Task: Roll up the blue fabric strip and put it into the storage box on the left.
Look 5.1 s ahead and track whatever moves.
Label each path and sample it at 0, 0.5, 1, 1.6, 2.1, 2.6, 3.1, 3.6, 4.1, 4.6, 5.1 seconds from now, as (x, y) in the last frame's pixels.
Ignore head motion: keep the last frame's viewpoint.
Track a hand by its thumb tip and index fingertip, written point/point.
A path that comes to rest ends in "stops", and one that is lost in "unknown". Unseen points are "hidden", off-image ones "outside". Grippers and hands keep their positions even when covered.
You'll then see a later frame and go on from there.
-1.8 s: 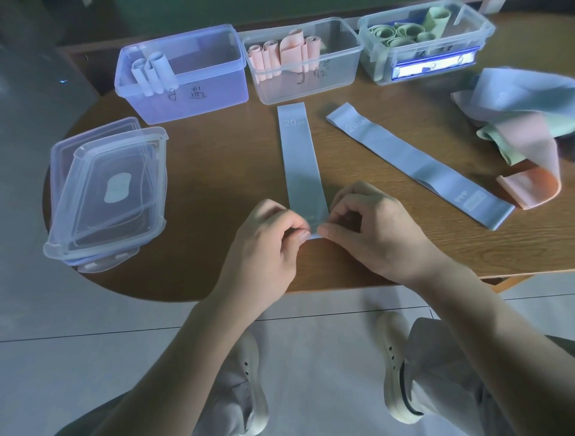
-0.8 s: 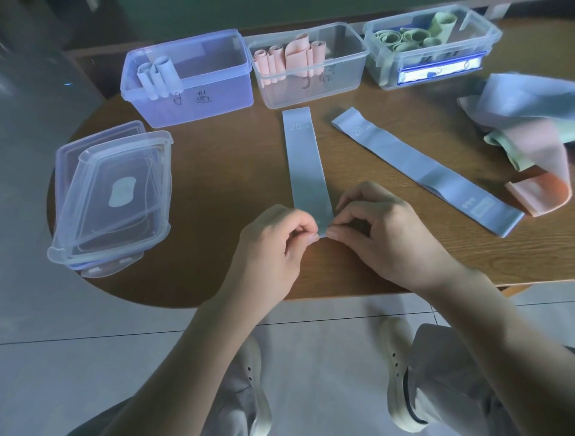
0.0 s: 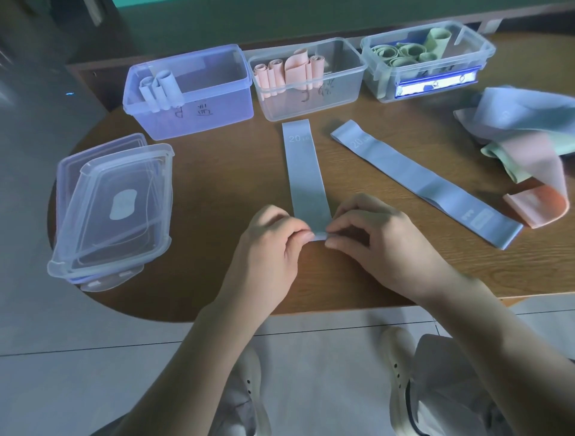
blue fabric strip: (305, 180) (306, 179) (305, 176) (305, 171) (304, 168) (302, 163) (300, 160) (300, 155) (300, 152) (302, 182) (305, 199)
left hand: (301, 229)/(300, 231) (299, 224)/(305, 227) (304, 228)/(300, 224) (303, 216)/(303, 214) (301, 211)/(300, 205) (300, 207)/(297, 197) (299, 197)/(299, 190) (298, 177)/(296, 175) (296, 181)/(292, 168) (295, 216)/(293, 204) (293, 224)/(297, 222)
right hand: (328, 237)/(331, 232) (330, 230)/(332, 228) (328, 219)/(327, 216) (325, 214)/(325, 207) (324, 207)/(323, 206) (322, 195)/(321, 193) (318, 192)/(313, 185) (314, 185)/(315, 178) (316, 180)/(313, 166) (323, 210)/(324, 200) (326, 221)/(323, 213)

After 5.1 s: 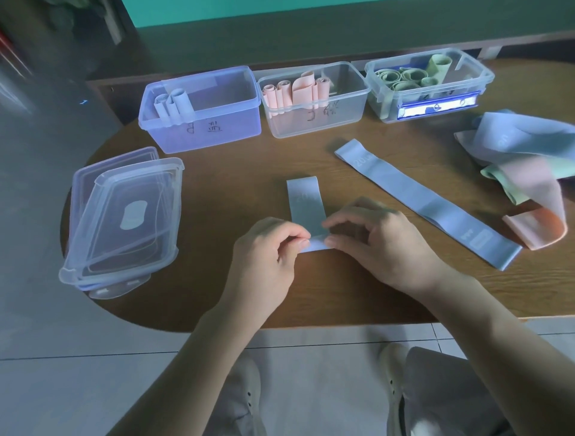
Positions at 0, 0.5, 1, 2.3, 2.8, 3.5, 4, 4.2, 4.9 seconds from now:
blue fabric strip: (308, 215) (307, 209) (306, 206) (303, 192) (306, 190) (304, 177) (301, 165) (300, 164) (193, 80)
left hand: (296, 239)/(300, 238) (303, 230)/(297, 222) (305, 231)/(294, 220) (303, 204)/(293, 192) (294, 190)/(291, 187) (292, 174)/(295, 166) (293, 171)/(291, 160) (289, 168)/(287, 161) (149, 79)/(148, 77)
right hand: (328, 238)/(326, 229) (321, 236)/(317, 222) (319, 223)/(317, 217) (317, 199)/(314, 188) (315, 191)/(312, 179) (315, 172)/(310, 165) (309, 168)/(309, 150) (311, 162)/(309, 147) (204, 65)/(197, 70)

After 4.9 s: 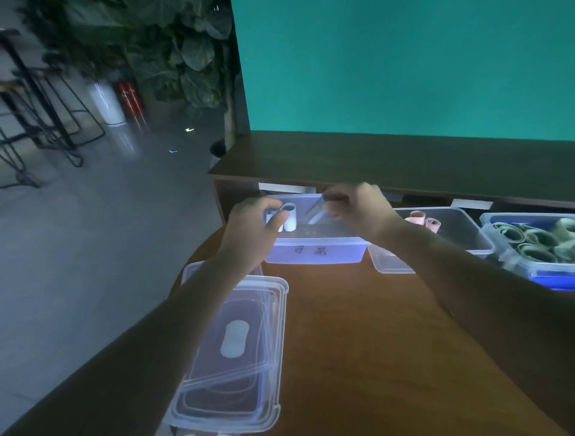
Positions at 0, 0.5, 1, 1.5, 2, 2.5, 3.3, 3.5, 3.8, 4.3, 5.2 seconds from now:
blue fabric strip: (315, 212) (306, 217) stops
blue fabric strip: outside outside outside outside outside outside outside outside outside (512, 411) outside
left hand: (282, 210)/(279, 205) (272, 215)/(273, 216) (276, 217)/(273, 218) (275, 217)/(272, 218) (272, 213)/(271, 215) (320, 218)/(321, 217) outside (564, 386)/(530, 352) (481, 318)/(474, 320) (452, 285)/(457, 284) outside
right hand: (332, 204)/(324, 207) (309, 213)/(312, 207) (304, 210)/(307, 203) (303, 210)/(304, 208) (315, 208)/(311, 205) (366, 227)/(361, 222) outside outside outside outside outside

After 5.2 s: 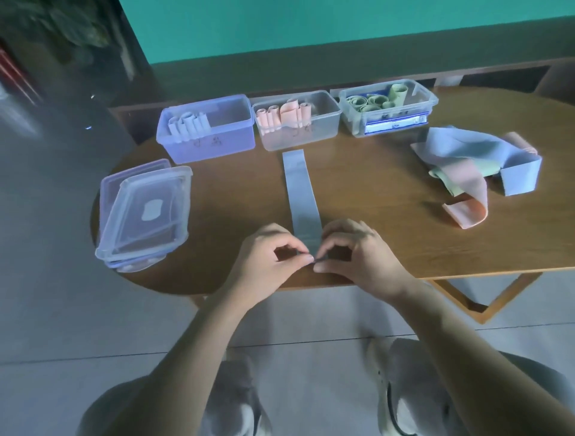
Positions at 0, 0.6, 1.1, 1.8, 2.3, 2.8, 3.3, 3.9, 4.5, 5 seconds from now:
left hand: (310, 258)/(307, 253) (306, 254)/(300, 254) (301, 253)/(306, 256) (307, 253)/(304, 252) (307, 249)/(298, 249) (303, 246)/(306, 248) (306, 246)/(303, 246) (303, 238)/(303, 243) (305, 237)/(302, 238) (301, 236)/(300, 238)
right hand: (313, 267)/(317, 257) (315, 255)/(322, 257) (318, 255)/(321, 250) (315, 257)/(315, 255) (315, 251)/(323, 252) (319, 246)/(327, 243) (315, 252)/(317, 249) (316, 240)/(327, 240) (319, 242)/(321, 238) (319, 239)/(323, 235)

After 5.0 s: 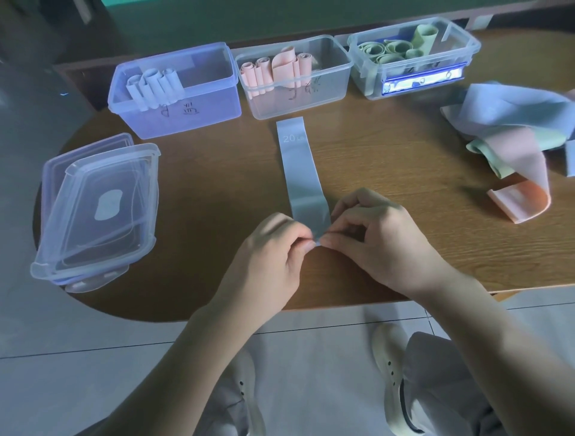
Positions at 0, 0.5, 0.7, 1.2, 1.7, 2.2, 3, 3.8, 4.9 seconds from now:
blue fabric strip: (302, 179) (300, 177) (301, 177) (299, 175) (299, 169) (298, 168) (297, 163) (298, 156) (296, 148)
left hand: (304, 238)/(302, 241) (305, 229)/(298, 232) (299, 228)/(298, 231) (301, 222)/(296, 224) (303, 223)/(297, 219) (299, 213)/(297, 210) (296, 201)/(292, 203) (294, 195)/(293, 182) (304, 188)/(296, 165)
right hand: (327, 240)/(333, 236) (322, 237)/(324, 232) (322, 232)/(326, 229) (318, 230)/(319, 227) (318, 226)/(317, 220) (322, 211)/(319, 205) (328, 204)/(317, 193) (319, 203)/(310, 181) (318, 190)/(308, 163)

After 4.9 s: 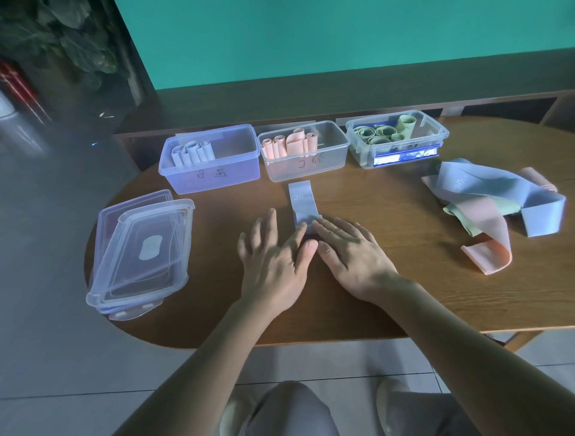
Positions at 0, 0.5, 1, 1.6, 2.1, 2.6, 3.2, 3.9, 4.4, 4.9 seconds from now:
blue fabric strip: (305, 209) (304, 205) (305, 202) (303, 198) (305, 196) (305, 192) (306, 187) (304, 184) stops
left hand: (310, 240)/(304, 220) (309, 229)/(302, 210) (310, 225)/(300, 209) (310, 219)/(298, 204) (309, 215)/(299, 201) (308, 207)/(297, 192) (309, 199)/(299, 184) (305, 187)/(299, 174) (299, 188)/(297, 168) (301, 193)/(299, 174)
right hand: (322, 242)/(314, 219) (326, 239)/(311, 216) (321, 235)/(311, 209) (316, 225)/(311, 199) (320, 225)/(309, 199) (319, 221)/(306, 194) (318, 213)/(306, 188) (316, 204)/(303, 180) (310, 188)/(306, 171) (316, 183)/(309, 172)

